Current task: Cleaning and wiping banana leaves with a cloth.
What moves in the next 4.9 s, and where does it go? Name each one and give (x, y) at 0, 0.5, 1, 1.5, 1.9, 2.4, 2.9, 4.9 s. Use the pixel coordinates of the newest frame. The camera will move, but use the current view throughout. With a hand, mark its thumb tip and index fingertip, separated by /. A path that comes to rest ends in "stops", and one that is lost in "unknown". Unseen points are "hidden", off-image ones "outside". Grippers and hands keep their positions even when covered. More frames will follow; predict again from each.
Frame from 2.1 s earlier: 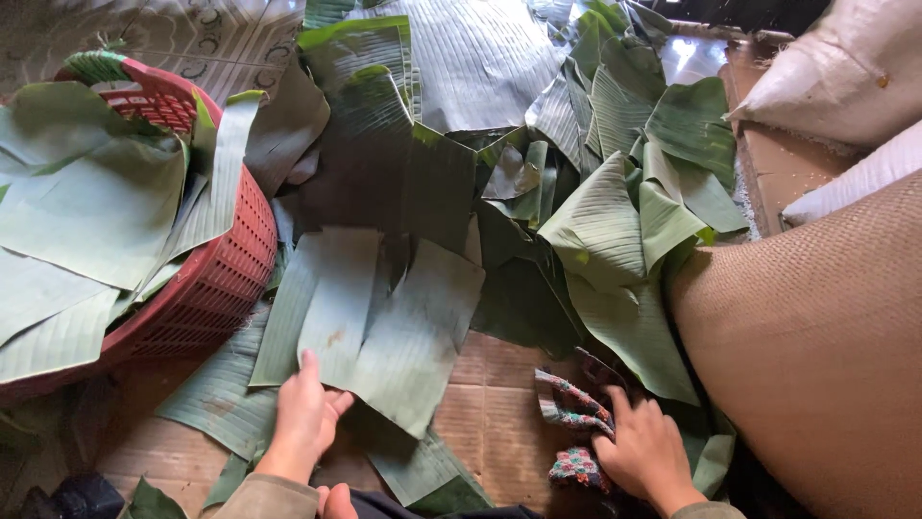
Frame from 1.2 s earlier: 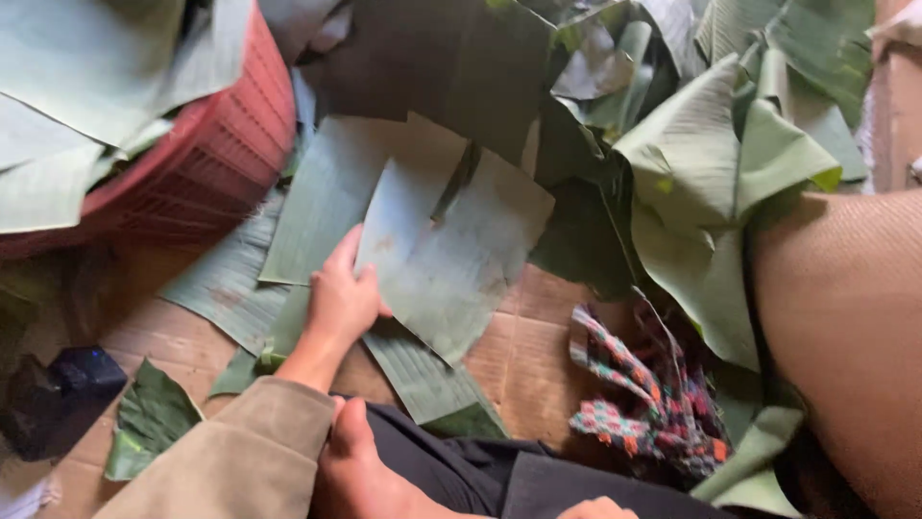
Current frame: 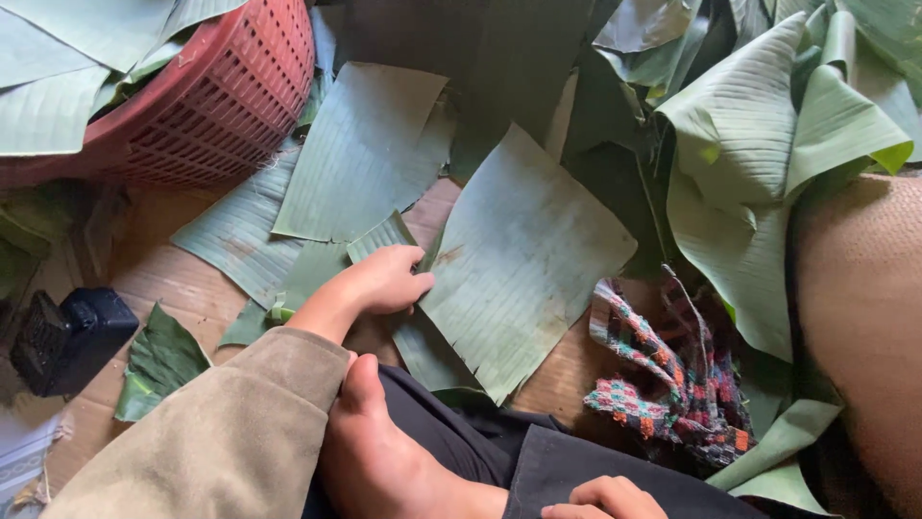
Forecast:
multicolored checked cloth: (670, 375) (670, 375) (670, 375) (553, 196) (593, 184) (686, 329) (681, 339) (647, 375)
split banana leaf piece with brown spot: (521, 262) (544, 266) (515, 250) (515, 250) (515, 250) (515, 250) (553, 260) hidden
left hand: (429, 277)/(419, 268) (439, 268)/(433, 254) (465, 309)/(427, 227) (457, 310)/(435, 234) (469, 309)/(433, 233) (462, 288)/(456, 228) (465, 308)/(465, 236) unknown
right hand: outside/(548, 514) outside/(567, 501) (635, 403)/(655, 322) (518, 230)/(524, 219) (571, 225)/(571, 215) (658, 412)/(678, 355) (627, 400)/(654, 379) (614, 375)/(636, 346)

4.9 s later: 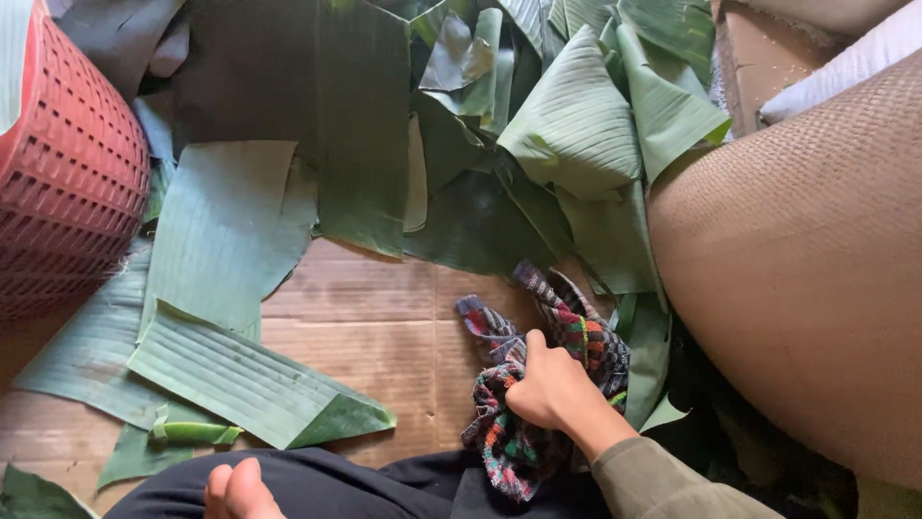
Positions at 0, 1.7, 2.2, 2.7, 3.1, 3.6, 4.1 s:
multicolored checked cloth: (540, 382) (539, 380) (541, 366) (537, 372) (541, 374) (540, 376) (532, 365)
right hand: (525, 382)/(540, 349) (517, 383)/(542, 352) (531, 399)/(543, 367) (529, 410)/(539, 365) (531, 413)/(542, 368) (529, 412)/(539, 371) (526, 410)/(535, 375)

